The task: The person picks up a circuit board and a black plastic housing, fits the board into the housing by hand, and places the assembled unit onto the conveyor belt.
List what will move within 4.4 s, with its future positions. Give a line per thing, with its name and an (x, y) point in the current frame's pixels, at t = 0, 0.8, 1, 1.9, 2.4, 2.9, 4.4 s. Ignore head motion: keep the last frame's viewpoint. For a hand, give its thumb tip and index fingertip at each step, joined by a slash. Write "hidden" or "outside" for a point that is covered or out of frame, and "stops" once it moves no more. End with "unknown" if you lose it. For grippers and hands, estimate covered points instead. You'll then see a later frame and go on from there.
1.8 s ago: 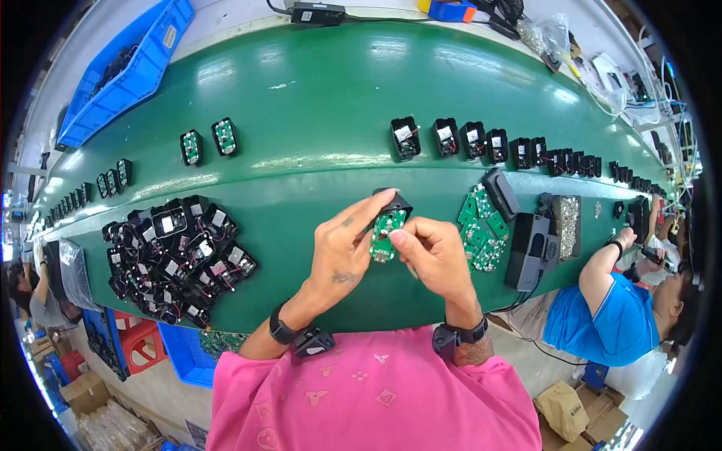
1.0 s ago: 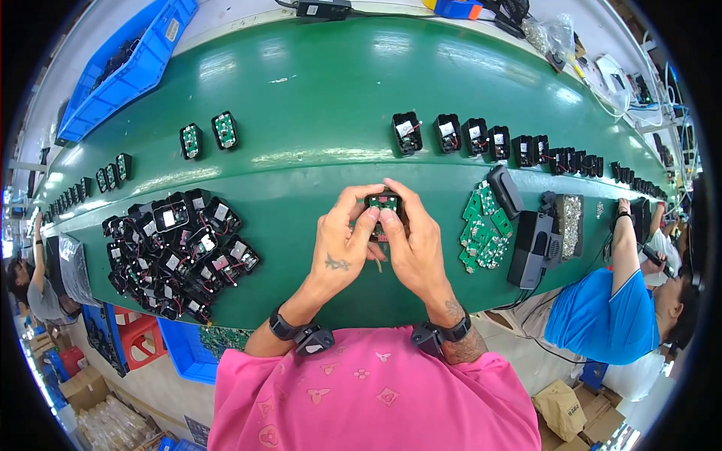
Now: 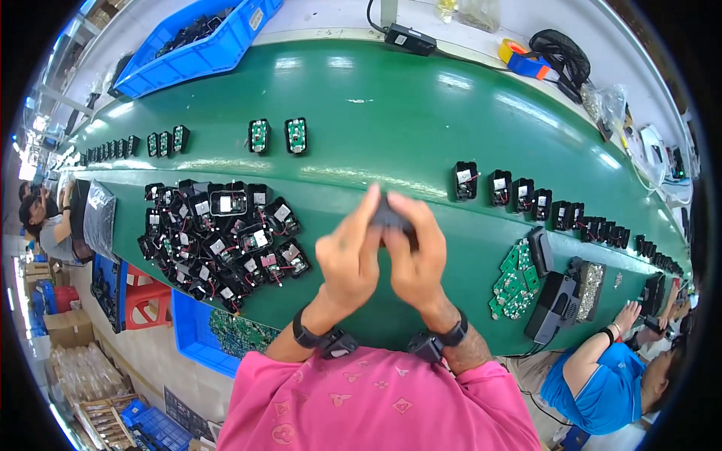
black plastic housing: (391, 216) (364, 142) stops
green circuit board: (372, 186) (364, 141) stops
black plastic housing: (466, 180) (466, 180) (466, 180) (428, 233) (436, 244) (446, 247) (466, 244)
green circuit board: hidden hidden hidden (515, 245) (441, 249) (443, 251) (449, 255)
left hand: (374, 225)/(371, 189) (388, 233)/(380, 219) (448, 192)/(434, 150) (427, 248)/(426, 234) (430, 249)/(434, 247) (437, 265)/(445, 242) (446, 259)/(452, 224)
right hand: (389, 228)/(391, 197) (392, 170)/(402, 161) (480, 234)/(485, 239) (515, 252)/(523, 251) (450, 252)/(450, 241) (452, 251)/(453, 242) (449, 262)/(450, 252)

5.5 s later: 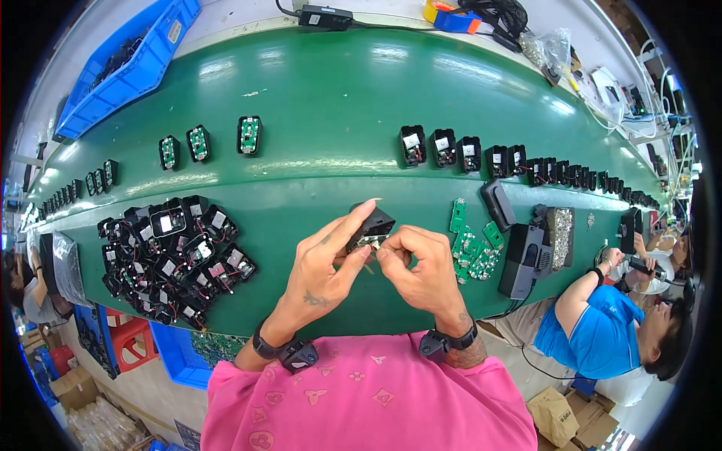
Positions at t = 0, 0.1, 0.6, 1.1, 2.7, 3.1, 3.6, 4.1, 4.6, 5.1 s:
black plastic housing: (371, 223) (373, 225) (366, 229) (357, 229) (380, 224) (380, 218) (341, 168) (324, 136) stops
green circuit board: (371, 241) (372, 243) (368, 241) (364, 244) (381, 223) (380, 217) (344, 167) (324, 135) stops
black plastic housing: (413, 145) (413, 145) (413, 145) (413, 145) (413, 145) (413, 145) (413, 145) (413, 145) (425, 188) (411, 225)
green circuit board: (458, 215) (458, 215) (458, 215) (458, 215) (458, 215) (458, 215) (458, 215) (481, 217) (471, 221) (462, 230)
left hand: (365, 250)/(369, 199) (363, 250)/(375, 204) (361, 247)/(371, 210) (359, 258)/(357, 206) (363, 216)/(364, 202) (357, 211)/(353, 191) (308, 156)/(312, 144) (390, 164)/(379, 112) (399, 205)/(409, 159) (402, 244)/(407, 225)
right hand: (383, 251)/(390, 256) (384, 253)/(392, 256) (377, 247)/(383, 251) (375, 239)/(379, 242) (378, 225)/(379, 192) (367, 213)/(362, 190) (392, 213)/(396, 189) (457, 220)/(473, 215) (430, 217)/(420, 217) (418, 229)/(411, 228)

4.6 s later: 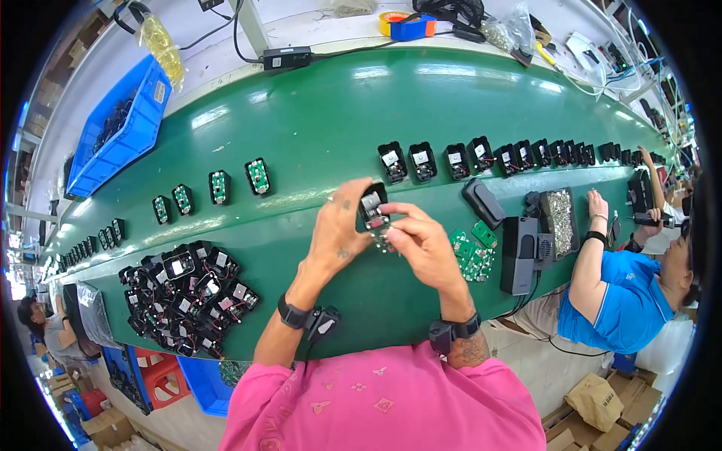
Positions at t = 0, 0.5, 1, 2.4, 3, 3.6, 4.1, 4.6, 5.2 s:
black plastic housing: (373, 205) (361, 245) (360, 258) (378, 253) (363, 242) (361, 244) (359, 251) (349, 245) (357, 246)
green circuit board: (381, 235) (373, 247) (377, 248) (375, 257) (371, 253) (370, 256) (366, 256) (362, 257) (368, 259)
left hand: (371, 224)/(367, 179) (375, 262)/(378, 242) (364, 257)/(374, 247) (378, 269)/(375, 233) (368, 262)/(359, 224) (364, 263)/(362, 230) (365, 263)/(371, 242) (360, 264)/(351, 236) (364, 267)/(356, 236)
right hand: (395, 231)/(386, 233) (383, 245)/(378, 245) (393, 244)/(388, 234) (380, 264)/(379, 253) (381, 267)/(385, 261) (380, 266)/(384, 261) (380, 266)/(384, 260) (377, 270)/(377, 261) (380, 270)/(381, 268)

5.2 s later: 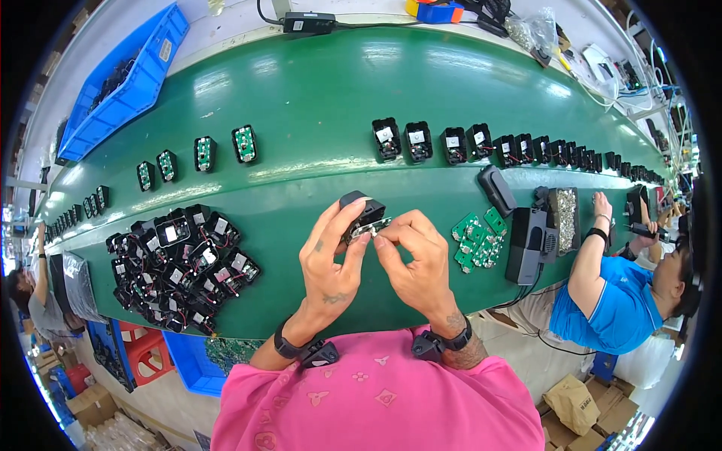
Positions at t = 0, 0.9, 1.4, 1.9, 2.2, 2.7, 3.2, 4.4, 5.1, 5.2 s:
black plastic housing: (362, 213) (369, 219) (365, 223) (361, 216) (374, 214) (384, 214) (375, 223) (372, 216) (389, 201) (337, 170)
green circuit board: (369, 228) (373, 234) (369, 233) (366, 227) (378, 227) (381, 232) (374, 226) (372, 216) (388, 201) (339, 170)
left hand: (364, 236)/(359, 202) (364, 241)/(366, 208) (364, 240)/(369, 209) (366, 241)/(357, 195) (369, 242)/(368, 198) (362, 229)/(372, 193) (363, 224)/(364, 198) (358, 212)/(357, 196) (346, 199)/(346, 184) (306, 162)/(310, 153)
right hand: (381, 240)/(383, 239) (382, 245)/(385, 245) (382, 244)/(383, 242) (381, 229)/(380, 226) (384, 229)/(383, 235) (382, 236)/(391, 246) (378, 229)/(390, 242) (369, 213)/(368, 192) (372, 217)/(377, 186) (378, 223)/(380, 195)

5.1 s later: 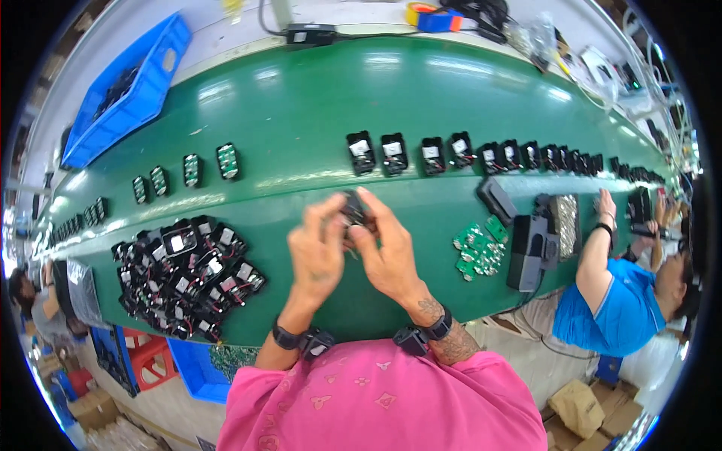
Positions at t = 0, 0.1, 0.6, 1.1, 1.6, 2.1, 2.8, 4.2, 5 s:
black plastic housing: (354, 214) (312, 184) (284, 152) stops
green circuit board: (353, 214) (314, 183) (284, 151) stops
black plastic housing: (361, 152) (361, 152) (361, 152) (350, 199) (383, 221) (394, 230) (389, 220) (410, 235) (401, 232)
green circuit board: hidden hidden (476, 243) (473, 226) (391, 234) (390, 242) (389, 231) (401, 255) (399, 247)
green circuit board: hidden hidden hidden (418, 238) hidden hidden hidden (455, 235) (455, 235)
left hand: (330, 211)/(331, 197) (292, 176)/(296, 166) (343, 173)/(326, 123) (350, 212)/(349, 180) (378, 245)/(390, 229) (388, 257)/(387, 210) (386, 241)/(372, 198) (390, 263)/(404, 223) (386, 255)/(399, 221)
right hand: (358, 230)/(361, 198) (365, 235)/(366, 207) (470, 251)/(482, 233) (484, 217)/(470, 223) (405, 237)/(400, 221) (395, 249)/(400, 230) (402, 239)/(406, 236) (413, 266)/(418, 266) (401, 257)/(406, 256)

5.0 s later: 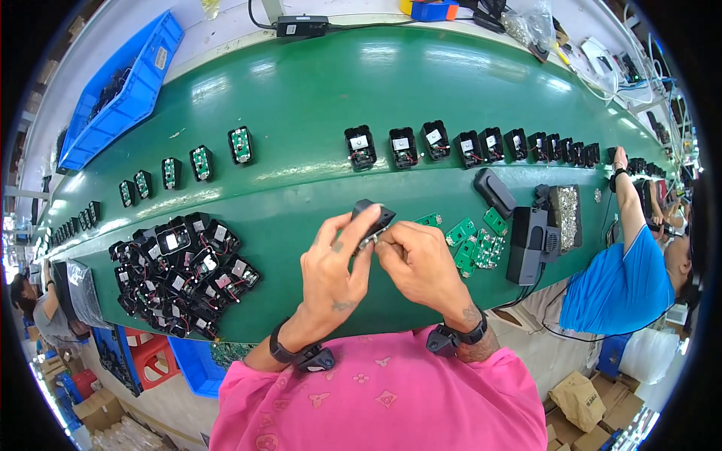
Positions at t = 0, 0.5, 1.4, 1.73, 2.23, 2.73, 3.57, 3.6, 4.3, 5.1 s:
black plastic housing: (373, 220) (375, 219) (389, 212) (381, 224) (382, 218) (271, 141) stops
green circuit board: (375, 236) (379, 230) (389, 230) (381, 226) (382, 218) (271, 139) stops
black plastic housing: (360, 147) (360, 147) (360, 147) (360, 147) (360, 147) (360, 147) (362, 174) (360, 179) (395, 211) (413, 219)
green circuit board: (426, 222) (426, 222) (426, 222) (426, 222) (426, 222) (431, 228) (412, 253) (413, 253) (382, 234) (398, 226)
left hand: (365, 242)/(376, 207) (377, 247)/(363, 199) (372, 231)/(371, 194) (371, 220)/(367, 199) (372, 212)/(365, 198) (263, 135)/(263, 130) (337, 180)/(351, 162) (337, 184)/(353, 167) (385, 229)/(396, 205) (397, 247)/(385, 196)
right hand: (381, 244)/(387, 244) (389, 231)/(388, 229) (392, 226)/(401, 244) (387, 224)/(402, 236) (384, 214)/(382, 189) (428, 234)/(428, 206) (425, 251)/(423, 246) (425, 249)/(424, 245) (394, 223)/(393, 228) (409, 219)/(411, 223)

